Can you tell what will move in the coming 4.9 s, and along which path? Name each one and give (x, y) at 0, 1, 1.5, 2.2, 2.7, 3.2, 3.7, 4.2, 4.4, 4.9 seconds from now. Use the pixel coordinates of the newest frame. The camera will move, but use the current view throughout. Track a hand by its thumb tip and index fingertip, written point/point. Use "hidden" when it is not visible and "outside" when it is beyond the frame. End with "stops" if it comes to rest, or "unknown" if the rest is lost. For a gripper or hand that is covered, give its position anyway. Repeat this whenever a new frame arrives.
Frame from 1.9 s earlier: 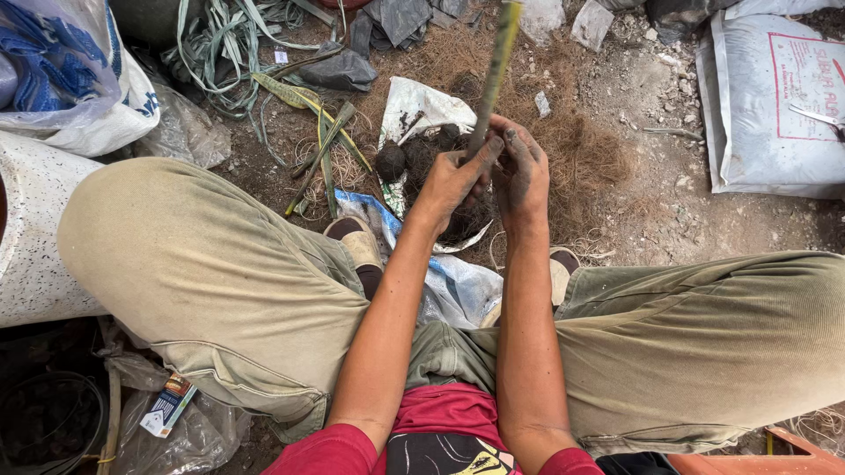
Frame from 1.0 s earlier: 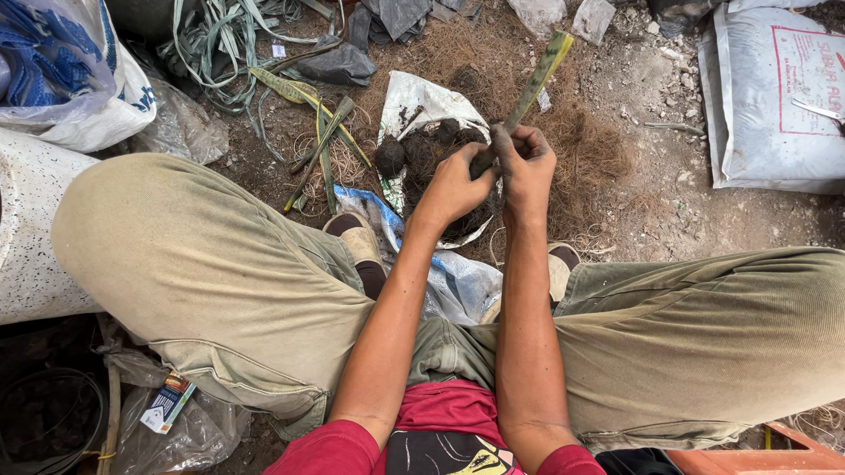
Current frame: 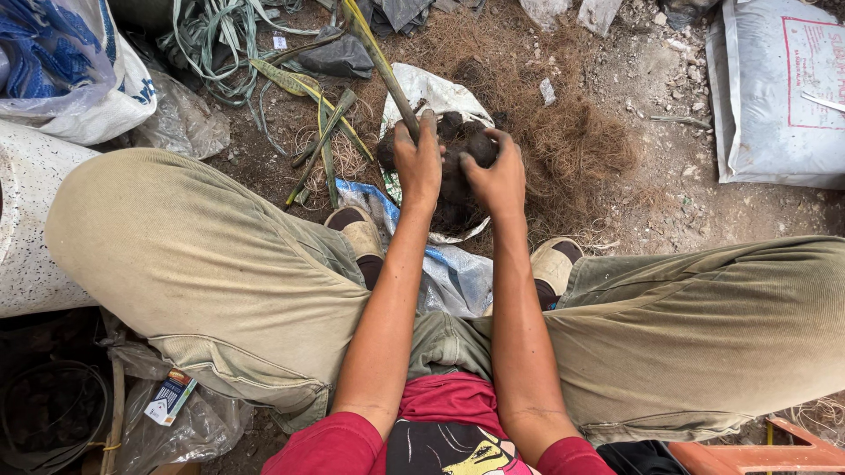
snake plant leaf cutting with soil ball: (392, 82) (416, 85) (420, 87) (437, 108) (424, 87) (459, 81) (525, 96) (546, 97) (541, 107) (552, 110)
clump of dark soil: (481, 149) (480, 132) (500, 125) (517, 125) (472, 140) hidden hidden hidden hidden hidden
left hand: (428, 111)/(428, 126) (446, 115)/(446, 127) (466, 132)/(449, 123) (468, 155)/(435, 143) (412, 105)/(442, 101) (453, 113)/(466, 93) (485, 128)/(495, 108) (437, 121)/(460, 107) (435, 120)/(460, 111) (437, 122)/(463, 117)
right hand: (462, 156)/(491, 130) (480, 142)/(489, 117) (492, 132)/(510, 125) (521, 123)/(530, 114) (463, 143)/(472, 123) (469, 145)/(466, 138) (501, 129)/(477, 127) (509, 119)/(501, 135) (517, 122)/(503, 129) (546, 124)/(520, 139)

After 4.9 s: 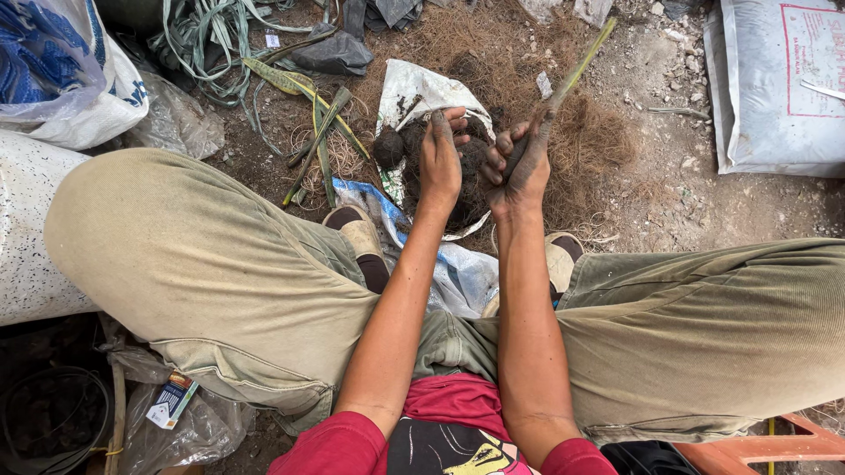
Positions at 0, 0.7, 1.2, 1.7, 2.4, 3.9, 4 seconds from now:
snake plant leaf cutting with soil ball: (552, 104) (557, 105) (552, 103) (542, 97) (547, 99) (457, 90) (446, 85)
left hand: (435, 118)/(461, 113) (438, 116)/(465, 115) (440, 115)/(468, 114) (440, 117)/(466, 115) (443, 117)/(467, 117) (467, 117)/(462, 116) (467, 114)/(460, 118)
right hand: (545, 119)/(520, 134) (534, 115)/(517, 142) (523, 116)/(514, 122) (525, 114)/(508, 110) (527, 120)/(524, 114) (517, 110)/(469, 115) (520, 111)/(471, 115)

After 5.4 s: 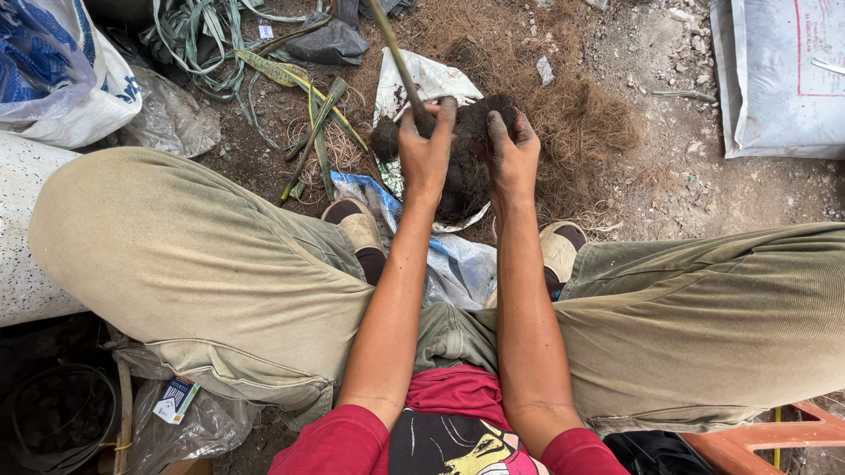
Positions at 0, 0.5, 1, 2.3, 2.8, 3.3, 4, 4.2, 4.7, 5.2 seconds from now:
snake plant leaf cutting with soil ball: (405, 79) (427, 75) (442, 77) (515, 97) (458, 80) (429, 82) (429, 81) (427, 78) (428, 82) (421, 84)
clump of dark soil: (498, 112) (482, 112) (486, 118) (514, 132) (496, 119) (502, 116) (488, 110) (494, 109) (509, 106) (512, 103)
left hand: (448, 103)/(444, 112) (462, 113)/(460, 114) (467, 116)/(466, 116) (501, 146)/(495, 110) (476, 113)/(465, 121) (455, 106)/(452, 117) (453, 109)/(448, 121) (452, 109)/(445, 120) (453, 108)/(444, 119) (447, 114)/(438, 125)
right hand: (495, 116)/(493, 106) (488, 119)/(488, 117) (506, 118)/(494, 118) (524, 116)/(522, 121) (508, 110)/(503, 113) (498, 111)/(504, 95) (480, 119)/(481, 108) (490, 117)/(490, 106) (513, 108)/(513, 108) (515, 105)/(514, 102)

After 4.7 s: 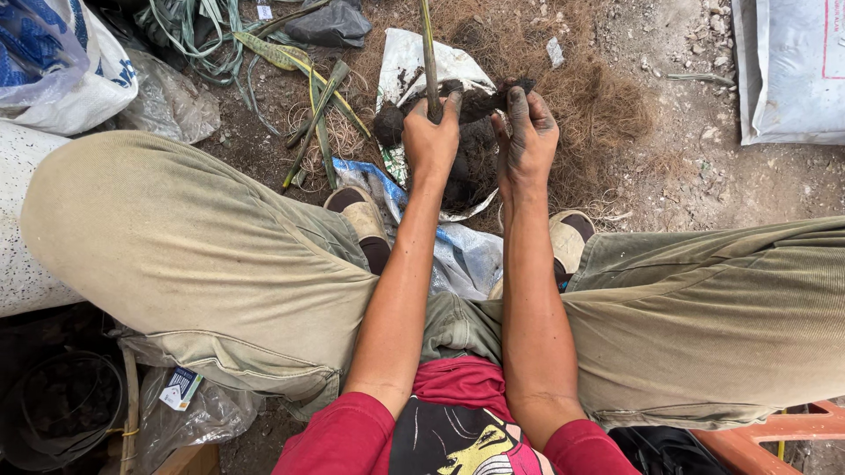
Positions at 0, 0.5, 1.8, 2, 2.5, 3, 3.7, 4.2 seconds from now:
snake plant leaf cutting with soil ball: (430, 69) (423, 71) (423, 63) (413, 61) (404, 62) (420, 73) (392, 81) (392, 56)
clump of dark soil: (515, 92) (518, 89) (567, 77) (563, 77) (475, 102) hidden hidden hidden
left hand: (456, 96)/(447, 108) (450, 102)/(441, 113) (425, 89)/(426, 94) (410, 79)/(426, 60) (419, 75)/(423, 55) (432, 73)/(451, 72) (411, 75)/(424, 74) (412, 63)/(413, 62)
right hand: (519, 95)/(519, 95) (521, 91)/(520, 89) (570, 72)/(573, 58) (564, 69)/(565, 58) (473, 108)/(478, 94) (481, 101)/(485, 100) (453, 103)/(464, 73) (464, 102)/(453, 95)

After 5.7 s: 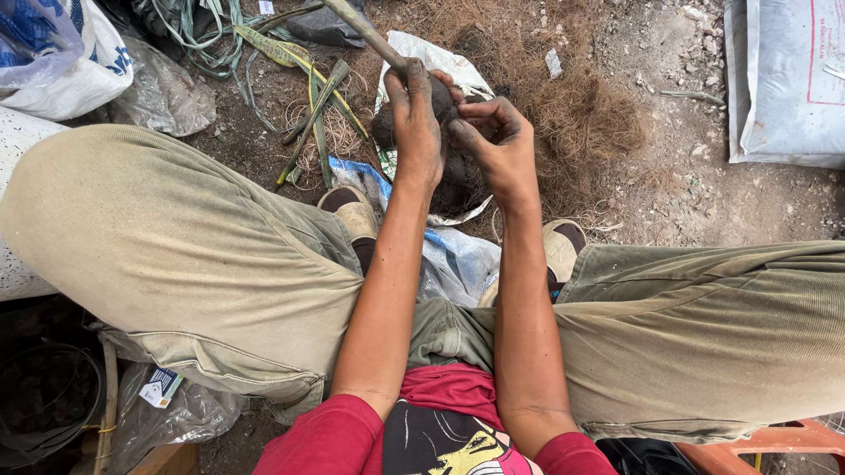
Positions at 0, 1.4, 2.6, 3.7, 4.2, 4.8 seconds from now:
snake plant leaf cutting with soil ball: (393, 59) (530, 86) (534, 96) (546, 88) (538, 80) (527, 78)
left hand: (411, 68)/(423, 69) (384, 105)/(432, 83) (398, 93)/(439, 89) (405, 94)/(442, 91) (407, 96)/(443, 92) (413, 95)/(445, 93)
right hand: (455, 125)/(463, 113) (522, 98)/(490, 86) (534, 110)/(504, 101) (558, 97)/(519, 117) (543, 97)/(521, 71) (520, 98)/(503, 78)

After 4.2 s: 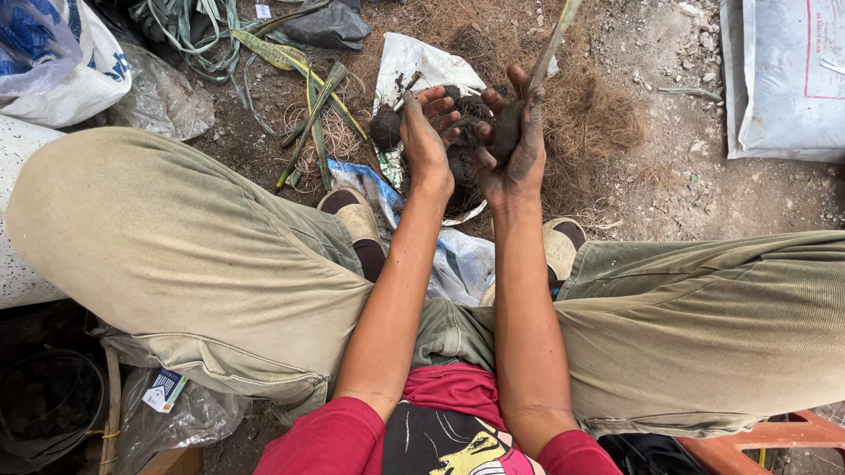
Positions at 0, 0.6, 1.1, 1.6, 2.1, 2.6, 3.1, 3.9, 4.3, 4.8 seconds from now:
snake plant leaf cutting with soil ball: (535, 79) (524, 77) (531, 79) (533, 76) (522, 76) (398, 76) (402, 68) (435, 74) (415, 74) (442, 76)
clump of dark soil: hidden hidden hidden hidden hidden hidden (496, 122) (483, 91) (497, 112) (473, 117)
left hand: (405, 97)/(441, 93) (411, 96)/(443, 93) (417, 95)/(443, 95) (419, 94)/(445, 95) (428, 92)/(450, 93) (426, 87)/(435, 109) (428, 86)/(433, 100) (468, 101)/(466, 93) (399, 85)/(431, 70) (417, 81)/(453, 75)
right hand: (540, 96)/(518, 71) (518, 97)/(501, 78) (503, 93)/(497, 120) (519, 96)/(508, 88) (513, 95)/(493, 102) (502, 109)/(503, 91) (473, 123)/(491, 106) (487, 106)/(486, 103) (486, 119)/(491, 91) (464, 129)/(470, 114)

